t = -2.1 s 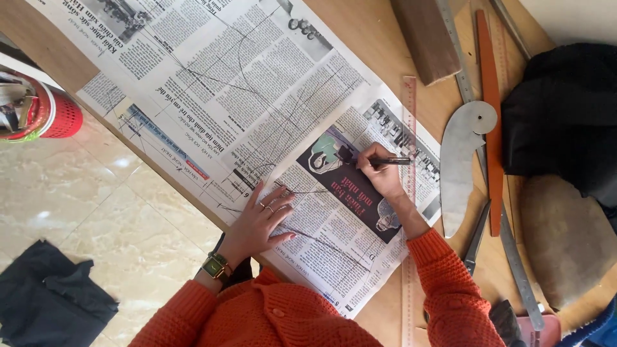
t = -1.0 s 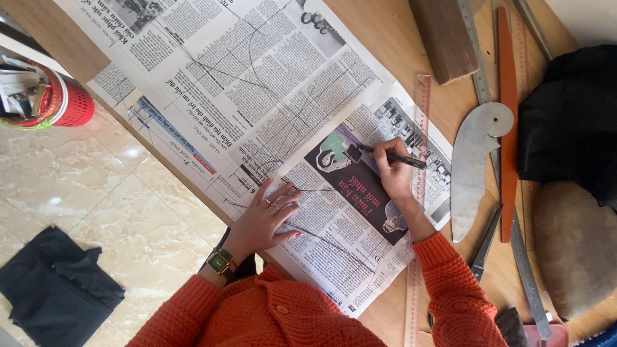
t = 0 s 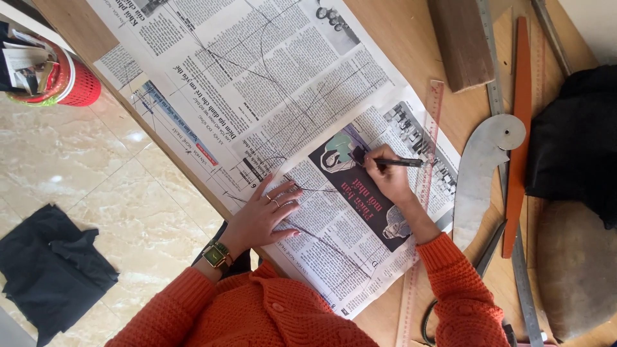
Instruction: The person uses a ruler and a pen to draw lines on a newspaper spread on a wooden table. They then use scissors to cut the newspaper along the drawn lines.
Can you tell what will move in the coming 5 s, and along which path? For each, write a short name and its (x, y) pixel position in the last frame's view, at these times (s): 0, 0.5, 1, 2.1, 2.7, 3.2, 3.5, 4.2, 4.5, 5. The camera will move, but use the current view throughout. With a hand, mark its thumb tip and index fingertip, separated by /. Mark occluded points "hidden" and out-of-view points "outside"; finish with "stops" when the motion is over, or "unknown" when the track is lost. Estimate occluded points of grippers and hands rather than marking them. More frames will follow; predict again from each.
black pen: (396, 162) (402, 157) (405, 154) (395, 159) (408, 162) (400, 157) (410, 165) (384, 162) (308, 154) (304, 143)
newspaper sheet with drawn pattern and taped strip: (241, 66) (241, 66) (241, 66) (241, 66) (241, 66) (234, 64) (235, 59) (212, 118) (206, 121) (212, 110)
left hand: (302, 233)/(299, 207) (302, 233)/(299, 207) (302, 232)/(301, 206) (301, 233)/(299, 208) (297, 214)/(300, 194) (297, 171)/(284, 143) (296, 149)/(294, 138) (288, 248)/(286, 237) (294, 243)/(287, 214) (287, 231)/(284, 204)
right hand: (367, 157)/(366, 160) (374, 148)/(372, 151) (379, 144)/(377, 148) (366, 156)/(365, 160) (403, 135)/(397, 127) (394, 129)/(389, 123) (401, 134)/(396, 128) (360, 160)/(360, 155) (283, 159)/(287, 155) (283, 150)/(288, 150)

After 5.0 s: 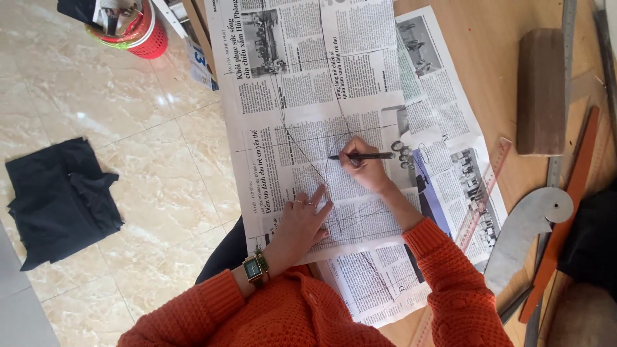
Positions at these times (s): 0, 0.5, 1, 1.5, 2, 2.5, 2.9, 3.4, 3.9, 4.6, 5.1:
black pen: (362, 156) (371, 148) (374, 147) (379, 148) (380, 147) (396, 143) (422, 165) (482, 176) (426, 266) (375, 306) (374, 307)
newspaper sheet with drawn pattern and taped strip: (310, 104) (310, 104) (310, 104) (310, 104) (310, 104) (310, 104) (310, 104) (375, 114) (396, 54) (363, 57) (369, 60)
left hand: (324, 231)/(330, 205) (326, 231)/(332, 205) (327, 231)/(332, 206) (328, 231)/(333, 206) (328, 232)/(333, 207) (328, 230)/(334, 205) (333, 227)/(337, 201) (332, 235)/(343, 215) (290, 127)/(300, 103) outside outside
right hand: (339, 156)/(344, 158) (349, 143)/(353, 146) (354, 139)/(357, 143) (358, 139)/(362, 141) (362, 137)/(365, 140) (386, 125)/(386, 124) (408, 153)/(424, 153) (483, 159)/(489, 158) (432, 243)/(441, 255) (391, 293)/(389, 303) (393, 295)/(393, 306)

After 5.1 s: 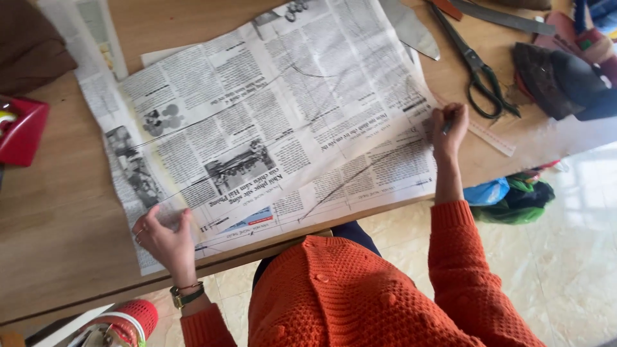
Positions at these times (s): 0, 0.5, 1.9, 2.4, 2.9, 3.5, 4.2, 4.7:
black pen: (447, 125) (445, 164) (447, 165) (446, 165) (447, 164) (456, 163) (483, 116) (525, 125)
newspaper sheet with drawn pattern and taped strip: (265, 120) (266, 136) (264, 135) (264, 134) (265, 135) (264, 137) (266, 150) (265, 164)
clear plastic ruler with red markings: (434, 98) (434, 98) (434, 98) (434, 98) (434, 98) (434, 98) (399, 68) (430, 48)
left hand: (188, 212)/(159, 206) (171, 218)/(134, 218) (140, 223)/(122, 216) (143, 223)/(125, 220) (147, 227)/(128, 224) (152, 237)/(135, 235) (196, 236)/(179, 235) (201, 251)/(186, 253)
right hand: (440, 109)/(449, 110) (448, 152)/(444, 158) (445, 160)/(444, 157) (445, 164)/(444, 160) (444, 160)/(443, 158) (456, 152)/(452, 153) (466, 113)/(480, 107) (524, 102)/(520, 105)

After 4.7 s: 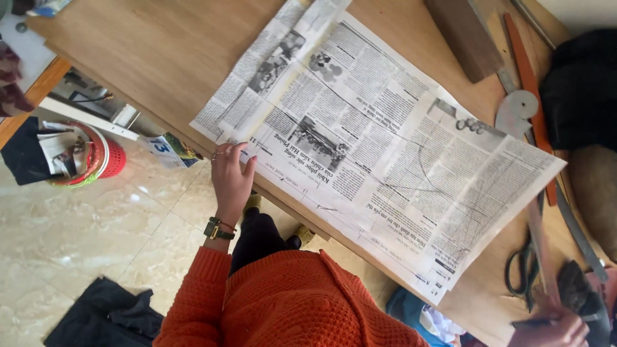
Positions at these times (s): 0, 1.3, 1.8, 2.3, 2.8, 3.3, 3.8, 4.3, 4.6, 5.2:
black pen: (535, 323) (240, 216) (215, 212) (206, 201) (209, 197) (212, 199) (212, 194) (235, 174) (231, 167) (210, 162)
newspaper sheet with drawn pattern and taped strip: (378, 154) (365, 133) (372, 148) stops
clear plastic ruler with red markings: (533, 207) (306, 93) (278, 105) (268, 88) (272, 88) (273, 87) (270, 86) (264, 107) (263, 105) (258, 97)
left hand: (254, 157)/(246, 147) (231, 90)/(230, 83) (245, 91)/(246, 82) (250, 90)/(271, 73) (252, 91)/(271, 74) (251, 91)/(272, 75) (250, 89)/(270, 72) (256, 105)/(271, 77) stops
right hand: (549, 306)/(545, 306) (251, 198)/(246, 207) (227, 188)/(224, 200) (215, 176)/(211, 189) (216, 174)/(214, 185) (219, 176)/(217, 187) (218, 173)/(221, 182) (235, 155)/(237, 160) (233, 149)/(239, 147) (207, 150)/(212, 147)

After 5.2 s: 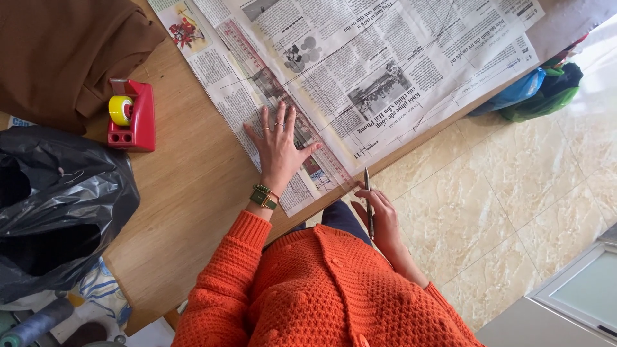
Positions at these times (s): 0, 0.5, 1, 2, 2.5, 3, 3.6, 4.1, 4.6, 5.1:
black pen: (369, 203) (368, 203) (382, 181) (373, 172) (303, 90) (396, 201) (450, 185) (532, 165) (554, 139) (565, 83)
newspaper sheet with drawn pattern and taped strip: (388, 46) (388, 46) (388, 46) (388, 46) (388, 46) (388, 46) (388, 46) (403, 40) (406, 34) (390, 37)
clear plastic ruler with red markings: (308, 135) (309, 135) (309, 138) (310, 136) (310, 143) (319, 143) (414, 69) (488, 42) (538, 18) outside
left hand: (320, 143)/(293, 109) (319, 144)/(293, 109) (318, 145)/(292, 109) (319, 143)/(292, 108) (319, 144)/(289, 109) (321, 142)/(293, 107) (331, 146)/(314, 130) (352, 140)/(322, 139) (400, 116)/(387, 101) (411, 121)/(426, 96)
right hand: (352, 202)/(355, 196) (354, 200)/(355, 192) (370, 178)/(372, 175) (364, 167)/(361, 169) (291, 92)/(294, 91) (388, 199)/(381, 193) (443, 179)/(443, 169) (523, 157)/(521, 149) (544, 132)/(545, 124) (557, 77)/(562, 68)

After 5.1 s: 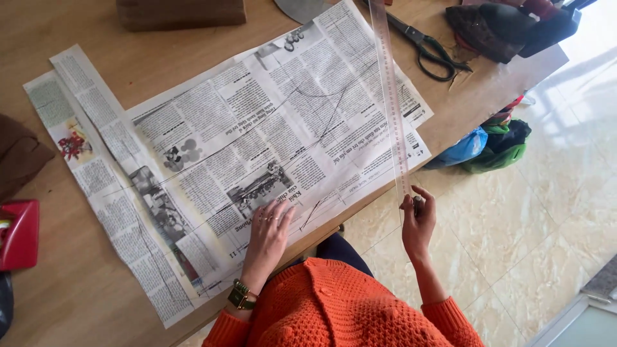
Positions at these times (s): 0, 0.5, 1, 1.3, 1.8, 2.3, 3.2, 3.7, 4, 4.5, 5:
black pen: (417, 203) (453, 78) (376, 12) outside (415, 15) (421, 2) (458, 32) outside outside outside outside
newspaper sheet with drawn pattern and taped strip: (270, 145) (275, 124) (259, 162) (266, 153) stops
clear plastic ruler with red markings: (390, 92) outside outside outside outside stops
left hand: (283, 231)/(293, 210) (279, 207)/(286, 179) (287, 241)/(273, 211) (355, 195)/(334, 169) (369, 177)/(347, 153) (384, 171)/(358, 152) (382, 170)/(360, 154) (406, 142)/(385, 130) (401, 133)/(377, 130) (386, 143)/(364, 142) (391, 149)/(373, 148)
right hand: (410, 197)/(415, 188) (436, 82)/(447, 66) (369, 19)/outside (349, 3)/outside (421, 18)/(416, 16) (419, 2)/(429, 14) (450, 34)/(449, 54) outside outside outside outside

